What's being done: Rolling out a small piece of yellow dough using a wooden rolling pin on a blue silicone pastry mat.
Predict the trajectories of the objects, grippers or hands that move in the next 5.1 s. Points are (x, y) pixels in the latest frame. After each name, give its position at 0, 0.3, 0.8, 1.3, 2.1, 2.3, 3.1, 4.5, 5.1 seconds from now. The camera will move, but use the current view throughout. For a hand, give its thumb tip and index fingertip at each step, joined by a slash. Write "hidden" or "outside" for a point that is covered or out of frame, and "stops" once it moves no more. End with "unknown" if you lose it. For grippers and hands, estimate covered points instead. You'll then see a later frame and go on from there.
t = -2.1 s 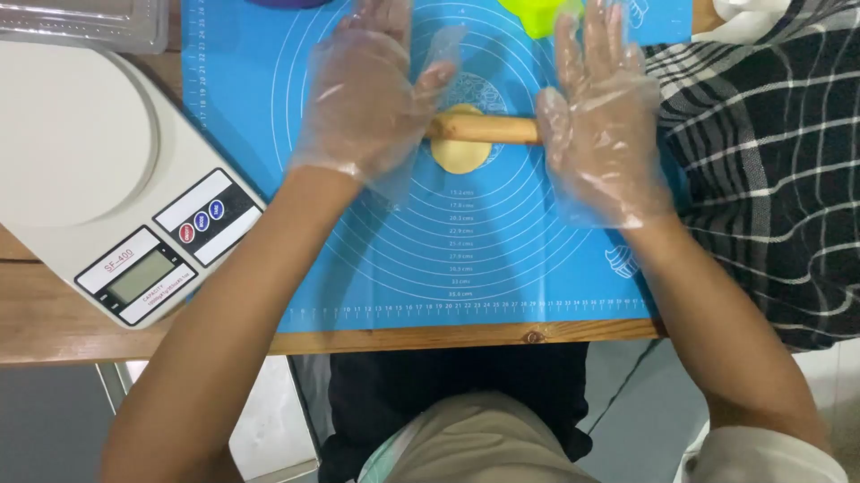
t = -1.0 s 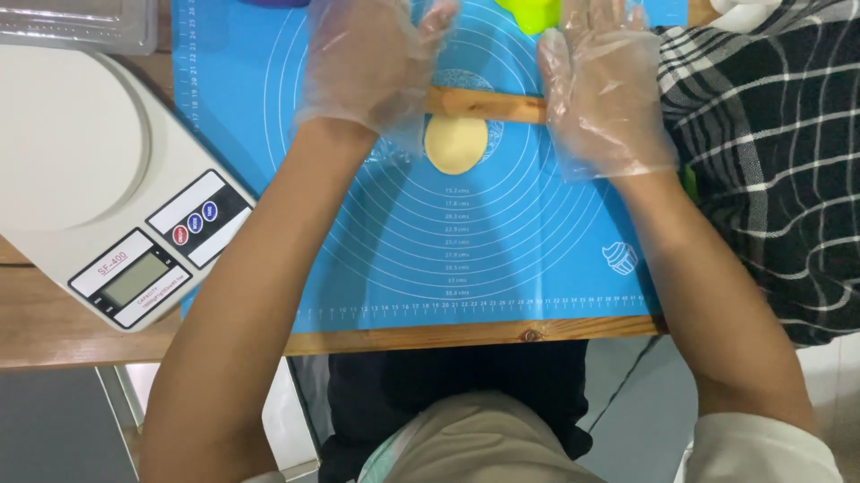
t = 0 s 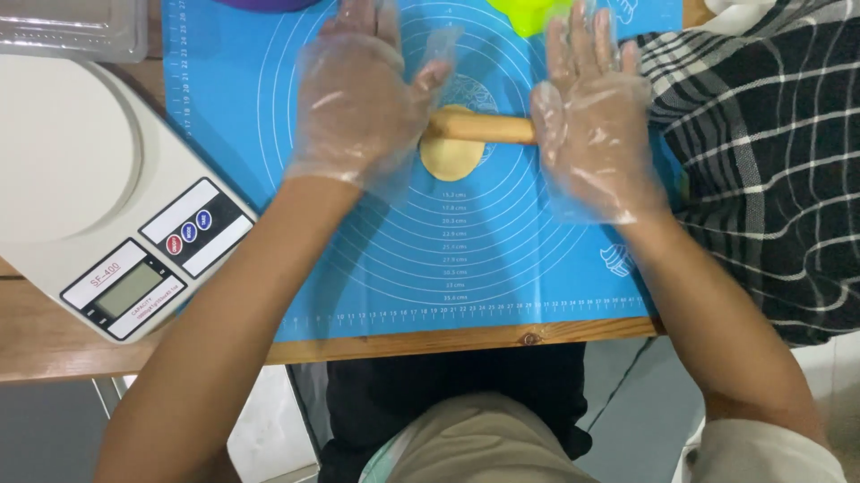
wooden rolling pin: (473, 127) (476, 101) (473, 165) (477, 131) (476, 162) (475, 170) (474, 124) (477, 166) (477, 209)
left hand: (456, 54)/(383, 1) (453, 10)/(405, 51) (443, 152)/(388, 66) (448, 86)/(390, 21) (436, 146)/(380, 70) (443, 165)/(381, 83) (446, 67)/(380, 0) (457, 148)/(408, 67) (472, 142)/(449, 100)
right hand: (543, 86)/(554, 14) (550, 44)/outside (528, 186)/(536, 109) (553, 106)/(589, 23) (531, 167)/(529, 104) (533, 193)/(526, 129) (536, 82)/(555, 3) (540, 174)/(550, 107) (546, 265)/(541, 195)

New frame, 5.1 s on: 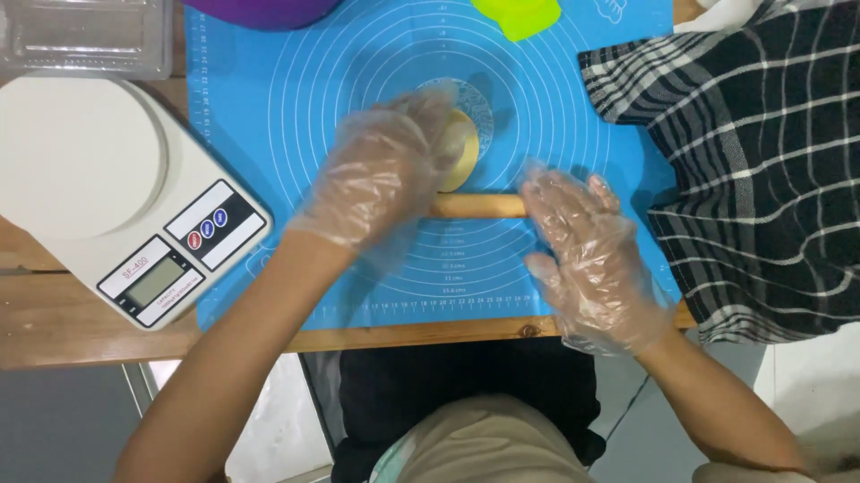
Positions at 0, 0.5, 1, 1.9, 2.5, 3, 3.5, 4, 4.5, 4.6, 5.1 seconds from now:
wooden rolling pin: (465, 205) (470, 217) (462, 217) (477, 106) (476, 148) (480, 174) (477, 177) (479, 128) (480, 106) (479, 102) (476, 125)
piece of yellow dough: (450, 149) (487, 122) (460, 136) (460, 135) (458, 144) (460, 155) (458, 156) (460, 145) stops
left hand: (460, 144)/(441, 107) (491, 108)/(464, 131) (444, 133)/(405, 142) (452, 36)/outside (443, 132)/(402, 59) (456, 184)/(402, 105) (458, 189)/(407, 108) (446, 70)/(397, 17) (447, 24)/outside (448, 20)/outside (438, 76)/(386, 12)
right hand: (531, 256)/(525, 191) (522, 250)/(522, 198) (531, 222)/(521, 195) (538, 57)/outside (536, 148)/(530, 87) (524, 201)/(560, 136) (539, 203)/(553, 134) (545, 96)/(544, 41) (543, 47)/outside (542, 44)/outside (532, 94)/(547, 21)

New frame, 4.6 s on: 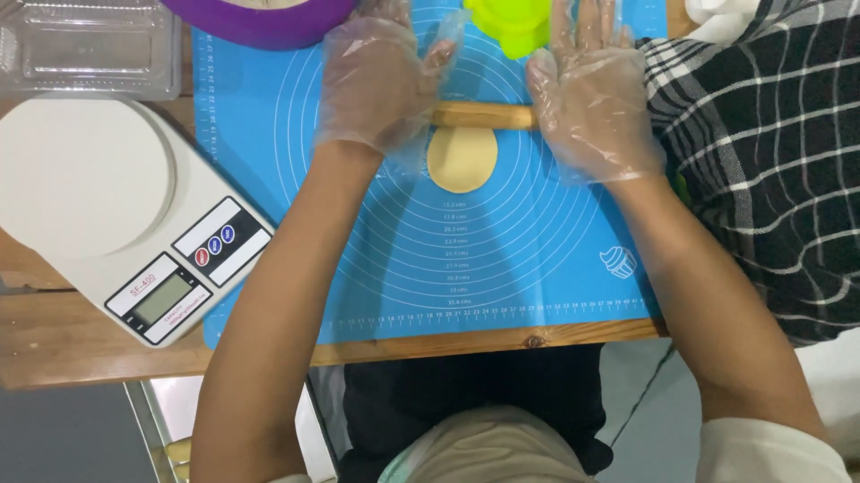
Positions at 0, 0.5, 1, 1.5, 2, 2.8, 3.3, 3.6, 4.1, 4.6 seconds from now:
wooden rolling pin: (480, 115) (477, 138) (476, 176) (480, 204) (476, 247) (474, 197) (473, 162) (474, 141) (473, 144) (470, 175)
piece of yellow dough: (462, 154) (461, 155) (463, 163) (466, 164) (467, 163) (450, 165) stops
left hand: (448, 36)/outside (439, 91)/(388, 30) (453, 174)/(401, 100) (466, 242)/(419, 163) (496, 135)/(476, 109) (425, 113)/(386, 145) (437, 113)/(404, 52) (445, 67)/(406, 7) (436, 79)/(393, 16) (432, 156)/(392, 83)
right hand: (541, 59)/outside (533, 108)/(545, 37) (545, 182)/(541, 121) (553, 231)/(544, 176) (549, 249)/(543, 221) (536, 207)/(540, 182) (531, 161)/(533, 97) (538, 109)/(556, 36) (532, 114)/(544, 41) (529, 180)/(524, 119)

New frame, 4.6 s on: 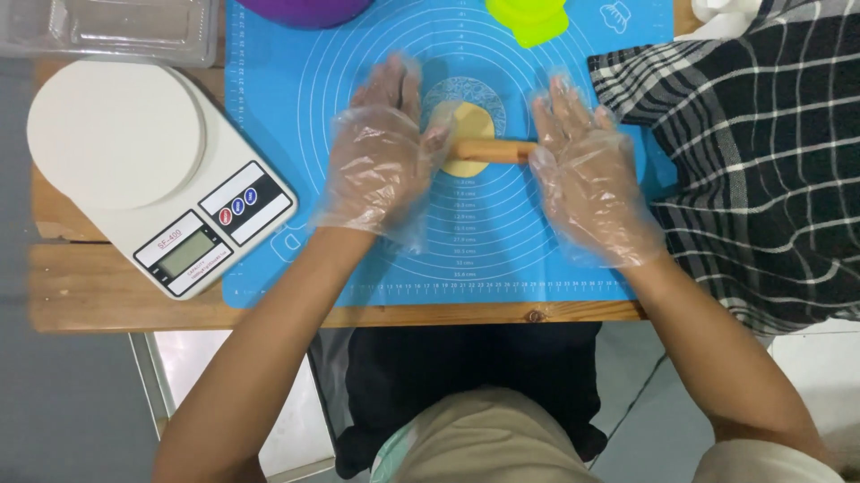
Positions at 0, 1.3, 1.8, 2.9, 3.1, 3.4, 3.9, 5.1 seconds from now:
wooden rolling pin: (481, 150) (486, 128) (481, 121) (490, 198) (480, 208) (474, 226) (471, 225) (481, 90)
piece of yellow dough: (462, 140) (462, 139) (460, 138) (470, 141) (470, 141) (472, 137) (487, 113) (466, 121)
left hand: (447, 130)/(412, 61) (452, 72)/(422, 19) (455, 67)/(424, 12) (430, 171)/(382, 177) (461, 126)/(456, 107) (468, 106)/(459, 111) (465, 102)/(459, 114) (461, 26)/(423, 42)
right hand: (537, 156)/(534, 99) (550, 93)/(561, 29) (544, 78)/(559, 10) (552, 231)/(544, 181) (541, 231)/(537, 192) (537, 234)/(536, 205) (547, 229)/(537, 201) (530, 32)/outside

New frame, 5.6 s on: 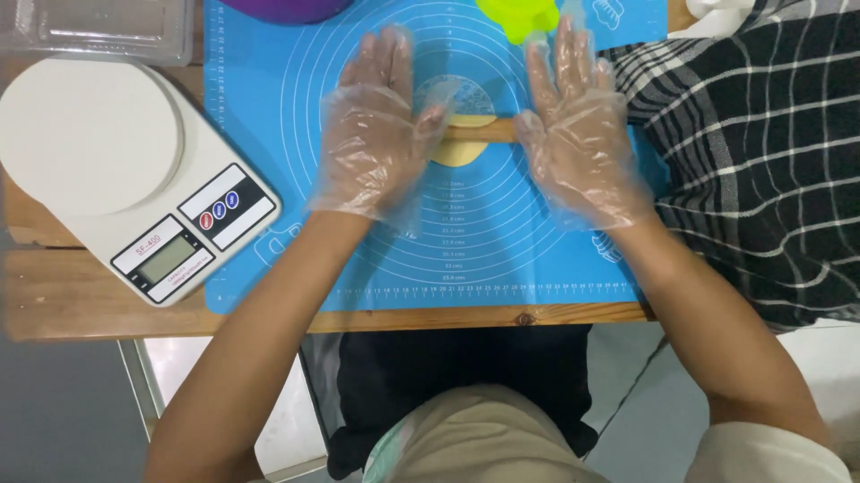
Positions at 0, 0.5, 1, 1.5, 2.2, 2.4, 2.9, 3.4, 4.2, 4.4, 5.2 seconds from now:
wooden rolling pin: (468, 129) (469, 153) (471, 99) (471, 87) (471, 120) (477, 88) (477, 103) (473, 132) (478, 70) (472, 63) (471, 98)
piece of yellow dough: (456, 137) (462, 156) (455, 129) (453, 125) (456, 126) (456, 124) (457, 126) (459, 142) (456, 124) stops
left hand: (441, 110)/(402, 37) (445, 152)/(411, 81) (438, 37)/(395, 30) (444, 19)/(402, 16) (452, 134)/(432, 59) (454, 48)/(413, 10) (446, 90)/(414, 14) (443, 146)/(420, 75) (457, 42)/outside (424, 57)/(400, 73) (417, 40)/(410, 49)
right hand: (525, 112)/(536, 41) (528, 157)/(528, 96) (524, 40)/outside (519, 24)/(542, 8) (522, 122)/(525, 59) (537, 43)/outside (527, 92)/(545, 21) (533, 149)/(533, 84) (532, 30)/(566, 16) (507, 92)/(515, 54) (525, 60)/(533, 16)

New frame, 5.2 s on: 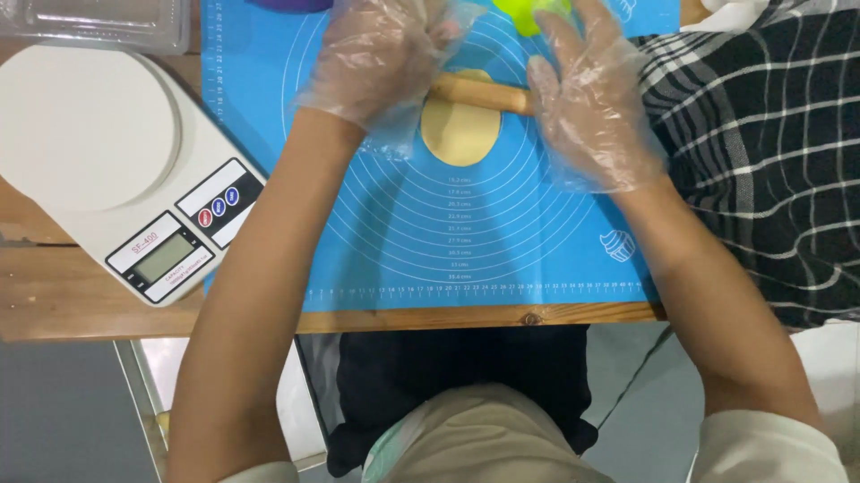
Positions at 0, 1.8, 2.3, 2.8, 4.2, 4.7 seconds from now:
wooden rolling pin: (477, 94) (478, 114) (473, 139) (477, 172) (476, 101) (480, 154)
left hand: (422, 32)/(415, 42) (436, 75)/(406, 21) (442, 131)/(418, 63) (423, 154)/(439, 170) (451, 58)/outside (461, 179)/(423, 104)
right hand: (535, 55)/(544, 8) (533, 89)/(519, 36) (530, 147)/(526, 80) (527, 174)/(518, 149) (525, 73)/outside (543, 177)/(551, 111)

